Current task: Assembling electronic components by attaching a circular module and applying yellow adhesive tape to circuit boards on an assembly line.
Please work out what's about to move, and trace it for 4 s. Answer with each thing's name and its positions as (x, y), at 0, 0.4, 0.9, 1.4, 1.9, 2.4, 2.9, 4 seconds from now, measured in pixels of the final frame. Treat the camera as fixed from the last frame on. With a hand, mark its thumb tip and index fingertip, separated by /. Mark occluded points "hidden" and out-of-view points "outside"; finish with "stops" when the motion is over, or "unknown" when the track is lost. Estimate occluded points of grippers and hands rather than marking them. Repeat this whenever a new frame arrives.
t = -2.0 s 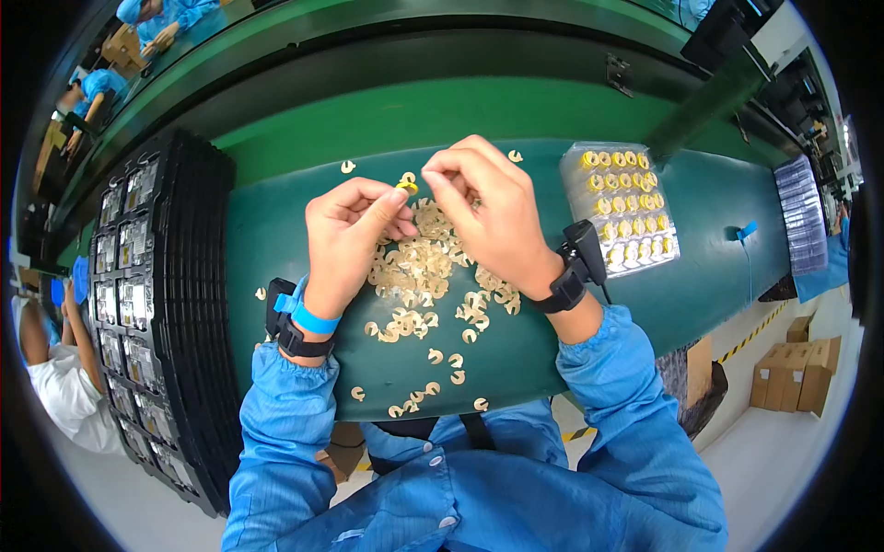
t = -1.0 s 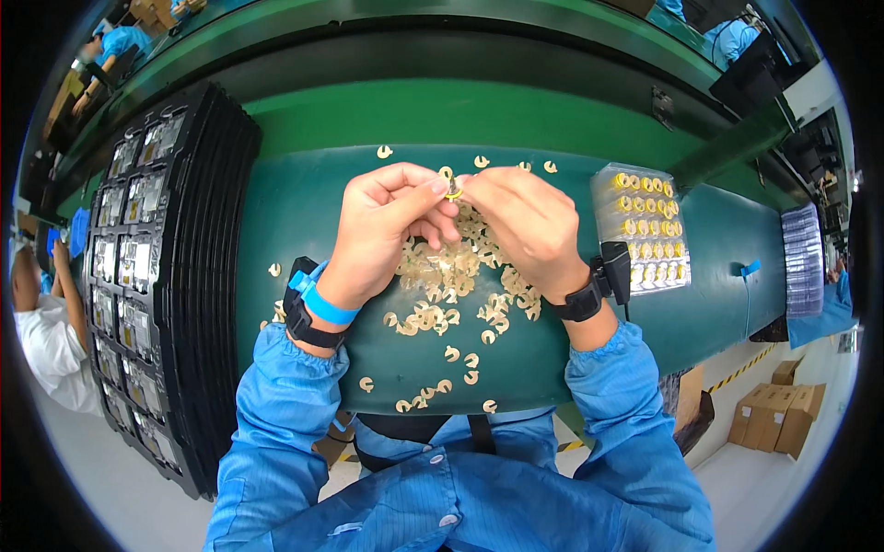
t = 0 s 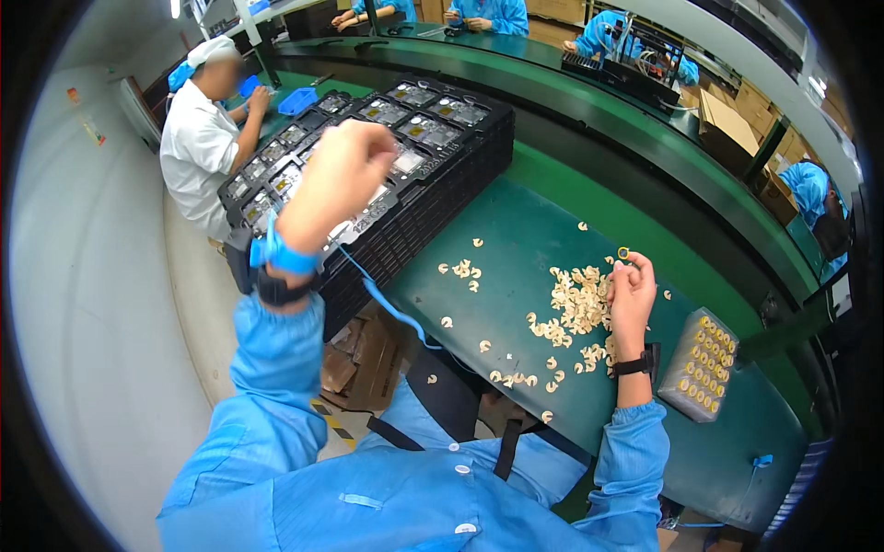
yellow-rimmed coin cell: (623, 253) (636, 247) (646, 236) (688, 248) (630, 247) (611, 264) stops
black circuit board: (370, 201) (365, 185) (458, 161) (639, 254) (637, 252) (629, 258) (625, 263) (618, 261)
left hand: (387, 158)/(387, 152) (353, 189)/(379, 165) (445, 173)/(448, 158) (613, 253)/(613, 259) (600, 256)/(610, 260) (602, 256)/(614, 259) (605, 260)/(616, 261) (598, 252)/(610, 248)
right hand: (620, 262)/(624, 255) (624, 259)/(634, 246) (616, 266)/(644, 239) (641, 262)/(678, 251) (631, 265)/(629, 262) (620, 275)/(620, 270) (621, 273)/(622, 266) (621, 268)/(624, 255)

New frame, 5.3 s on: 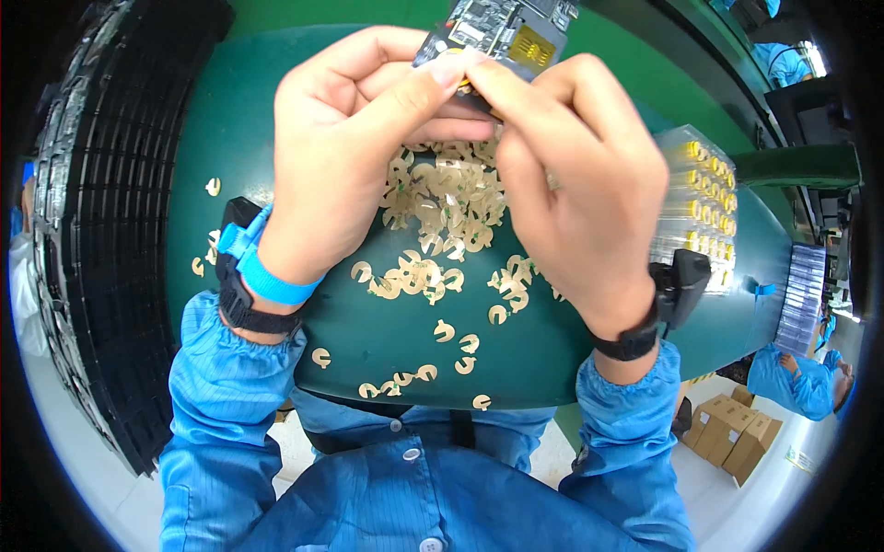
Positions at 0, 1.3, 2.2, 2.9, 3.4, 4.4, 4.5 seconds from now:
yellow-rimmed coin cell: (459, 72) outside stops
black circuit board: (497, 41) (703, 70) stops
yellow-rimmed coin cell: hidden hidden (729, 198) (494, 90) (483, 93) (496, 104) (497, 104)
left hand: (443, 67)/(467, 56) (421, 69)/(437, 65) (419, 74)/(436, 72) (471, 99)/(480, 86) (464, 92)/(468, 85) (466, 107)/(485, 79) (467, 105)/(484, 76)
right hand: (524, 122)/(485, 74) (694, 265)/(701, 244) (727, 209)/(730, 198) (520, 109)/(515, 91) (513, 111)/(509, 104) (528, 84)/(509, 129) (528, 87)/(510, 127)

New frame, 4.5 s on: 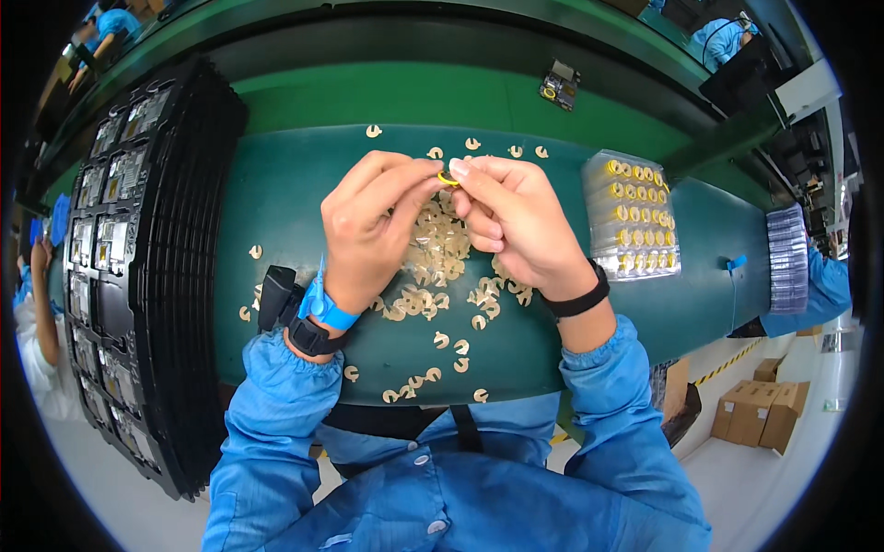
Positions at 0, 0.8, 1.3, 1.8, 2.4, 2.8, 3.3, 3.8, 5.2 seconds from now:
yellow-rimmed coin cell: (449, 177) (423, 205) (414, 190) (445, 126) (534, 92) (550, 97) (437, 187) stops
black circuit board: (119, 373) (119, 373) (125, 366) (89, 396) (442, 157) (461, 135) (462, 138) (458, 139) (458, 145)
left hand: (431, 180)/(438, 161) (192, 316)/(190, 293) (123, 391)/(111, 345) (92, 406)/(81, 401) (418, 152)/(417, 165) (422, 175)/(441, 168) (418, 176)/(438, 171) unknown
right hand: (466, 163)/(459, 190) (434, 198)/(431, 198) (424, 194)/(421, 193) (427, 213)/(447, 135) (465, 175)/(525, 100) (515, 141)/(546, 108) (447, 189)/(448, 182) stops

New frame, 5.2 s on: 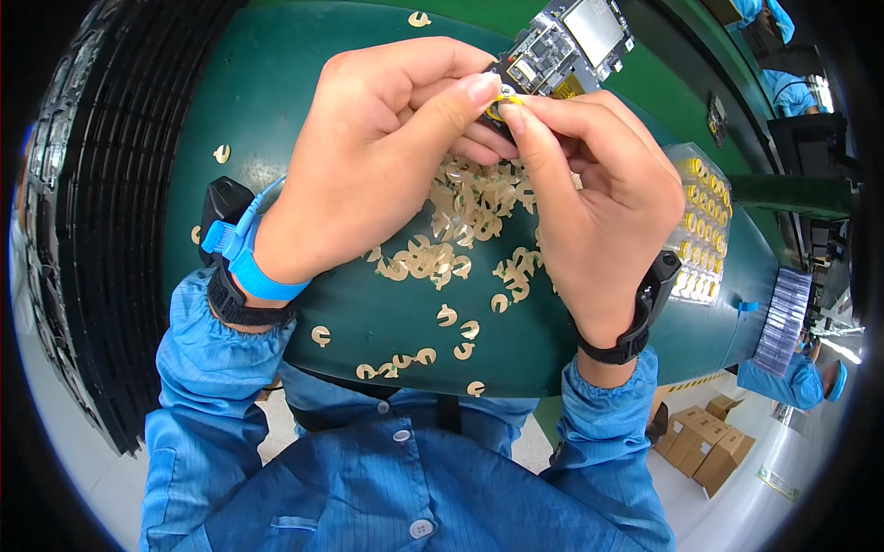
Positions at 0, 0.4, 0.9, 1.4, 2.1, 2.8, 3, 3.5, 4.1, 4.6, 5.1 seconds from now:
black circuit board: (555, 62) (562, 61) (562, 60) (553, 73) (549, 81) (559, 90) (562, 89) (560, 99) (556, 104) (553, 97) (556, 92)
left hand: (489, 83)/(512, 82) (495, 91)/(515, 78) (494, 88)/(511, 74) (496, 88)/(512, 64) (510, 90)/(529, 78) (510, 86)/(529, 73) (505, 84)/(520, 72) (497, 92)/(516, 75) (498, 96)/(520, 82) (490, 92)/(512, 69) (492, 97)/(511, 78)
right hand: (524, 117)/(529, 104) (527, 117)/(534, 98) (526, 115)/(536, 89) (534, 105)/(544, 80) (540, 104)/(554, 73) (559, 107)/(572, 76) (569, 115)/(576, 87) (564, 122)/(566, 89) (561, 120)/(562, 88) (560, 115)/(561, 82) (559, 112)/(560, 79)

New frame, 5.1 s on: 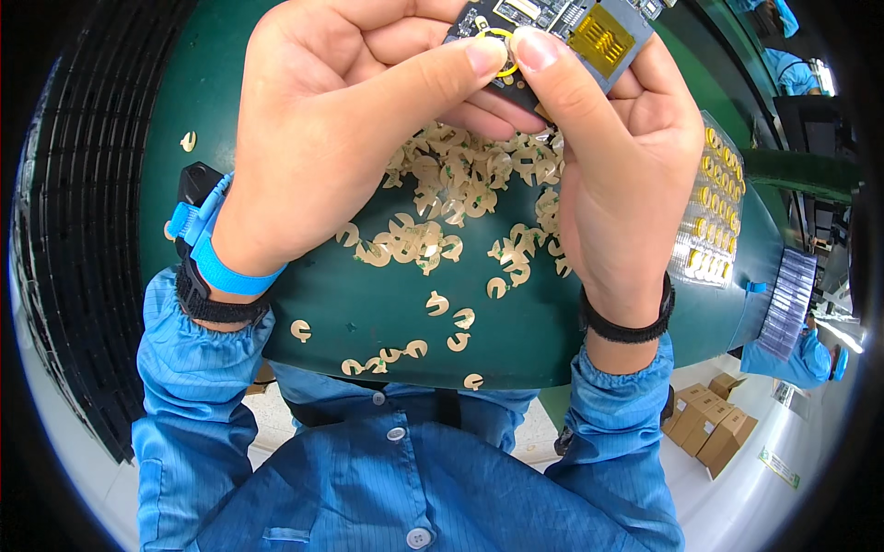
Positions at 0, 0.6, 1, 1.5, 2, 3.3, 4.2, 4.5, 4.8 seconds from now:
yellow-rimmed coin cell: (496, 52) (495, 51) (501, 48) (497, 47) (499, 48) outside outside (776, 49) (776, 49)
black circuit board: (555, 39) (559, 36) (561, 34) (559, 29) (559, 31) outside outside hidden hidden
left hand: (476, 44)/(499, 27) (467, 39)/(499, 27) (476, 43)/(501, 26) (477, 55)/(501, 30) (483, 59)/(504, 32) (473, 33)/(501, 29) (432, 14)/(459, 14) (413, 9)/(439, 14) (437, 17)/(459, 26)
right hand: (559, 62)/(558, 26) (558, 60)/(556, 21) (558, 58)/(556, 19) (557, 55)/(552, 18) (553, 54)/(549, 17) (572, 34)/outside outside (657, 46)/(666, 25) (725, 227)/(732, 213)

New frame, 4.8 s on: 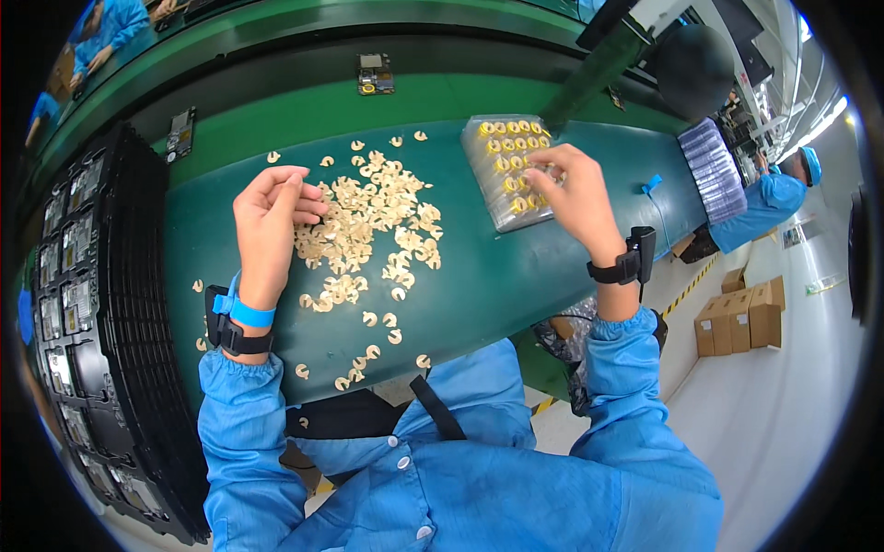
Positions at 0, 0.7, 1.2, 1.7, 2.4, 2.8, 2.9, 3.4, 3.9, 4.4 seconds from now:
yellow-rimmed coin cell: hidden (542, 158) (338, 180) (311, 189) (316, 190) (322, 184) (318, 184) (315, 178) (329, 178) (327, 188)
left hand: (296, 175)/(309, 173) (295, 177)/(308, 174) (319, 187)/(338, 190) (303, 187)/(313, 188) (312, 190)/(321, 178) (318, 190)/(331, 177) (313, 187)/(330, 178) (316, 192)/(321, 168) (317, 187)/(323, 176) (321, 190)/(322, 194)
right hand: (537, 169)/(540, 156) (548, 161)/(550, 153) (364, 194)/(363, 180) (327, 185)/(324, 176) (330, 196)/(332, 194) (331, 197)/(338, 195) (332, 193)/(340, 190) (339, 176)/(346, 185) (340, 179)/(334, 182) (338, 190)/(340, 183)

